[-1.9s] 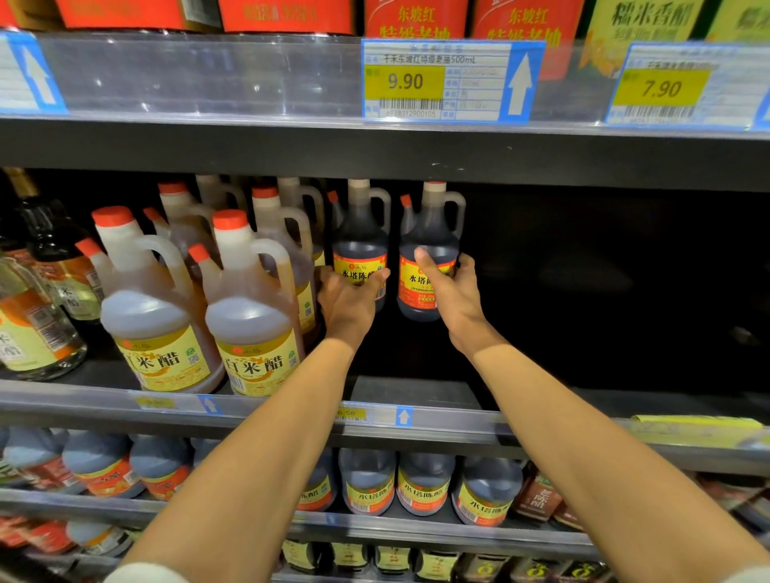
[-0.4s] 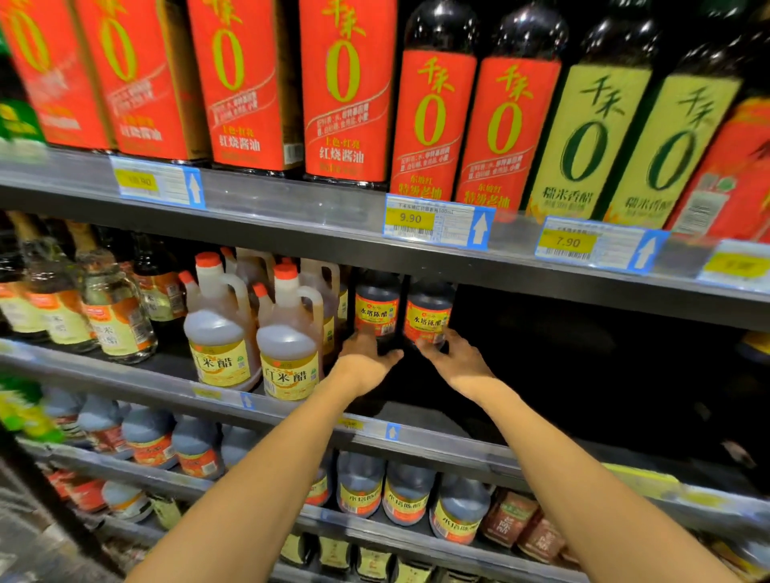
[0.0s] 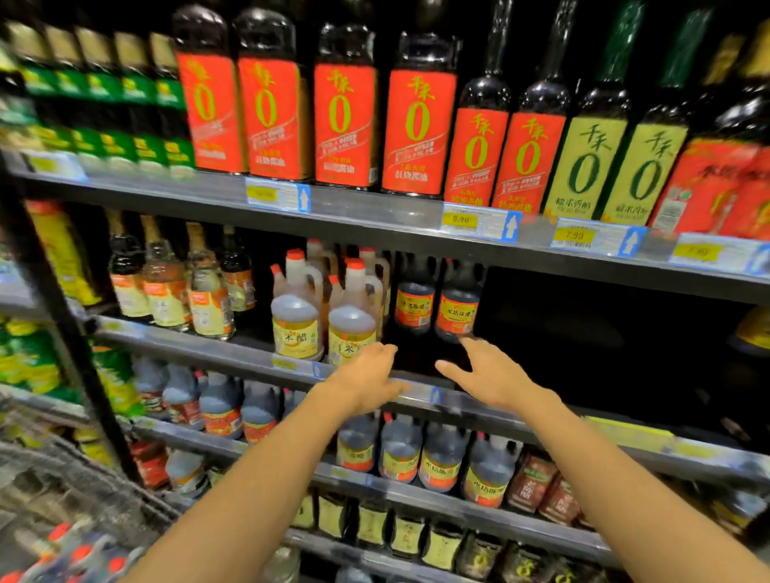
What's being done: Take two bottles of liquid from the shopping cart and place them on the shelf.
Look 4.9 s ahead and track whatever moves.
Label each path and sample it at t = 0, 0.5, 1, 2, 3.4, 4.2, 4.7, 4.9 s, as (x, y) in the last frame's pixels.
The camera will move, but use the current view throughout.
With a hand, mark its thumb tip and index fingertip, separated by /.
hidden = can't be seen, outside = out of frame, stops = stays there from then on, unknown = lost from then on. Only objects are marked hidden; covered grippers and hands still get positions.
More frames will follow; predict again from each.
dark vinegar jug with red cap: hidden outside outside outside outside outside outside (65, 559)
left hand: (403, 386)/(388, 348) (177, 468)/(156, 407) outside outside outside outside outside outside
right hand: (435, 366)/(456, 341) (263, 433)/(297, 380) (67, 554)/(93, 484) outside outside outside outside/(57, 579) (40, 554)/(45, 528)

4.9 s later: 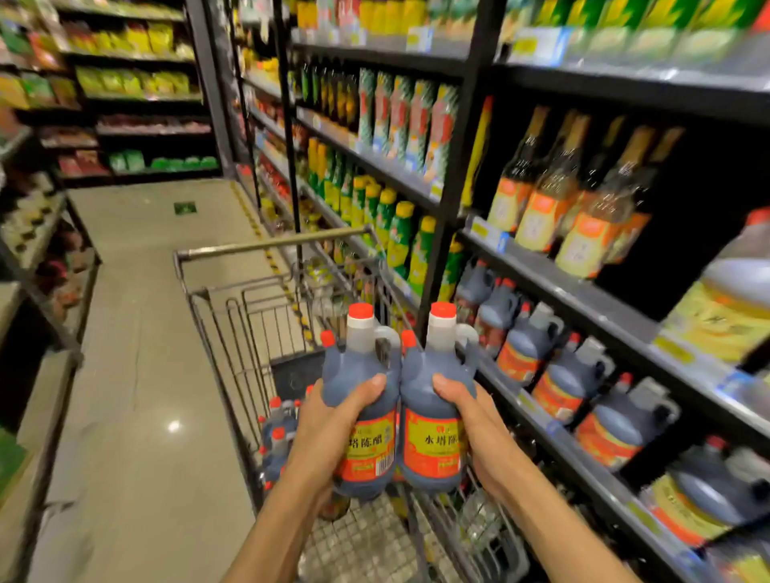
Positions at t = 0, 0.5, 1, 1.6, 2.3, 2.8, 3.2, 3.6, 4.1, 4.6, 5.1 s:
dark vinegar jug with red cap: (361, 409) (638, 342) outside outside outside outside outside outside outside outside outside
dark vinegar jug with red cap: (434, 404) outside outside outside outside outside outside outside outside outside outside
left hand: (386, 388)/(375, 368) (683, 317)/(618, 297) outside outside outside outside outside outside outside outside outside
right hand: (427, 388)/(420, 368) outside/(715, 306) outside outside outside outside outside outside outside outside outside

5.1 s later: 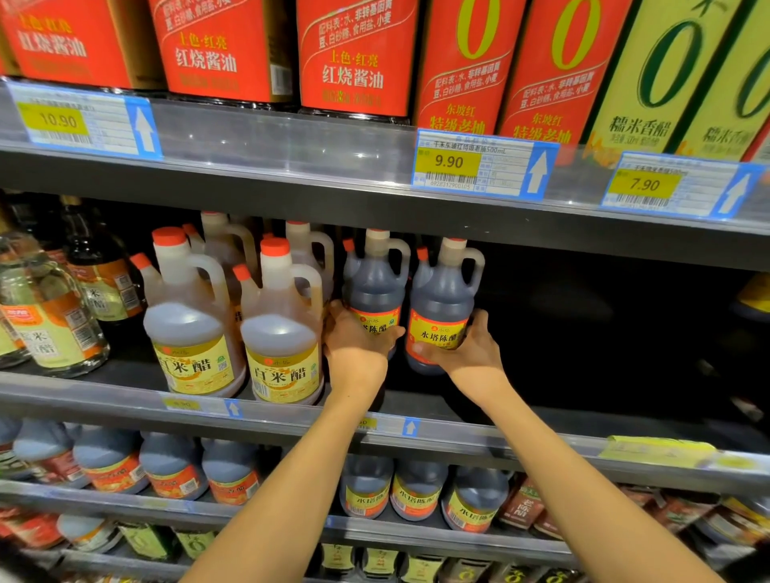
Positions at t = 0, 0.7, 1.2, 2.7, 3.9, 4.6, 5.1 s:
left hand: (402, 324)/(348, 310) (401, 324)/(351, 310) (401, 325)/(348, 310) outside/(124, 536) outside outside outside
right hand: (414, 347)/(457, 322) (411, 345)/(457, 315) (413, 346)/(454, 317) (291, 559)/(324, 439) outside outside outside

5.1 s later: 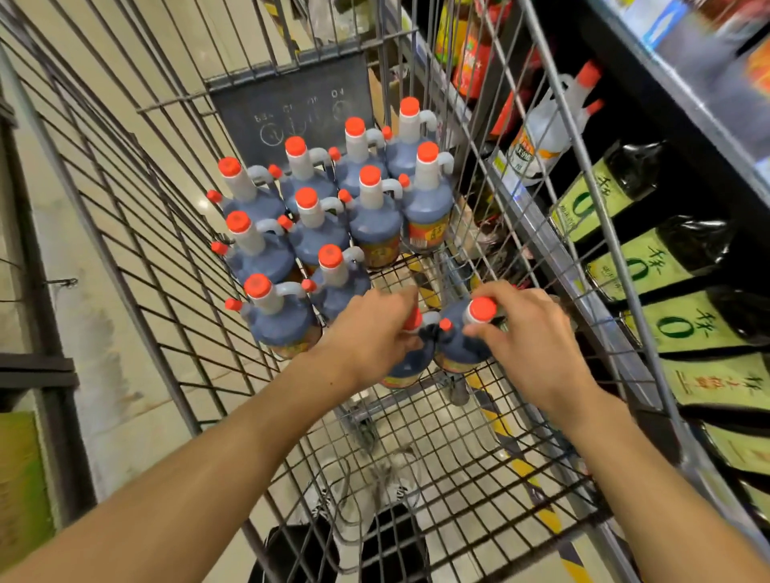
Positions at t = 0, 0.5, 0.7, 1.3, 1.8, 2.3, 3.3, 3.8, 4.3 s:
dark vinegar jug with red cap: (409, 349) (400, 340) (398, 338) (413, 327) (563, 237) hidden hidden hidden hidden
dark vinegar jug with red cap: (466, 337) (463, 335) (463, 333) (488, 325) outside hidden hidden hidden hidden
left hand: (415, 336)/(404, 310) (415, 348)/(395, 313) (419, 354)/(397, 314) (440, 333)/(409, 310) (671, 272)/(556, 186) unknown
right hand: (466, 328)/(473, 301) (453, 339)/(469, 304) (448, 345)/(463, 310) (471, 324)/(488, 297) outside unknown

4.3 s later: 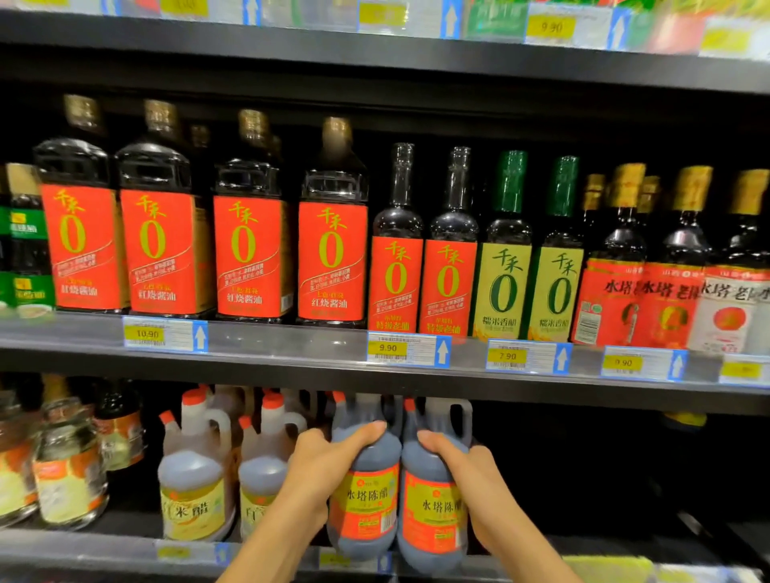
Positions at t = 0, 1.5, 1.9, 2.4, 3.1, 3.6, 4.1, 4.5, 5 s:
dark vinegar jug with red cap: (363, 477) (361, 476) (359, 473) (344, 471) (342, 473) (341, 471) (345, 473) stops
dark vinegar jug with red cap: (433, 487) (429, 481) (428, 479) (414, 477) (415, 478) (415, 475) (422, 474) stops
left hand: (385, 427)/(354, 440) (399, 502)/(332, 477) (391, 503)/(333, 476) (372, 498)/(330, 474) (369, 503)/(325, 467) (368, 505)/(327, 471) (369, 505)/(317, 470) (366, 505)/(310, 469) (301, 504)/(233, 481)
right hand: (414, 441)/(423, 454) (419, 489)/(446, 461) (405, 488)/(436, 465) (389, 490)/(421, 460) (389, 517)/(420, 477) (391, 516)/(421, 474) (389, 515)/(418, 482) (390, 514)/(423, 485) (392, 509)/(422, 481)

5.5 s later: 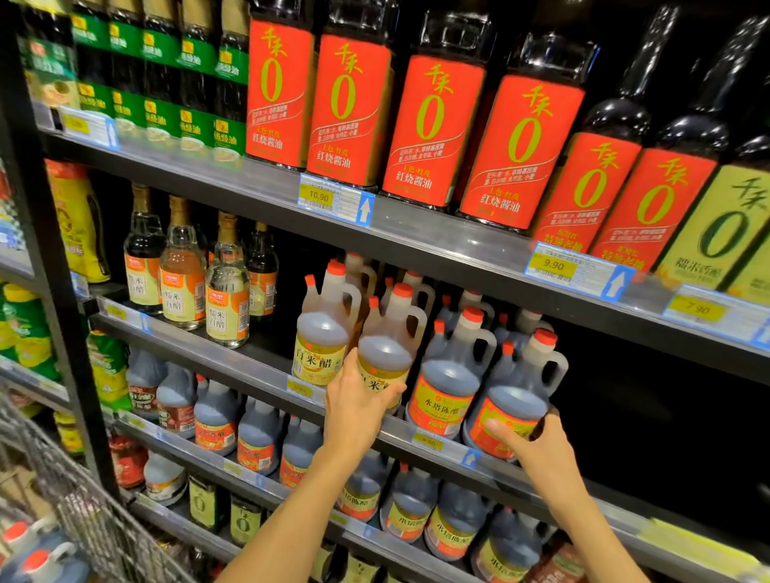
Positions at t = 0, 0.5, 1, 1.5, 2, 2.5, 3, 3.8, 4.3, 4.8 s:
left hand: (403, 383)/(369, 349) (405, 384)/(363, 348) (390, 394)/(354, 352) (335, 449)/(314, 388) outside outside outside outside outside outside
right hand: (489, 420)/(520, 404) (490, 423)/(521, 404) (490, 429)/(521, 410) (494, 477)/(538, 443) outside/(218, 477) outside outside outside outside outside

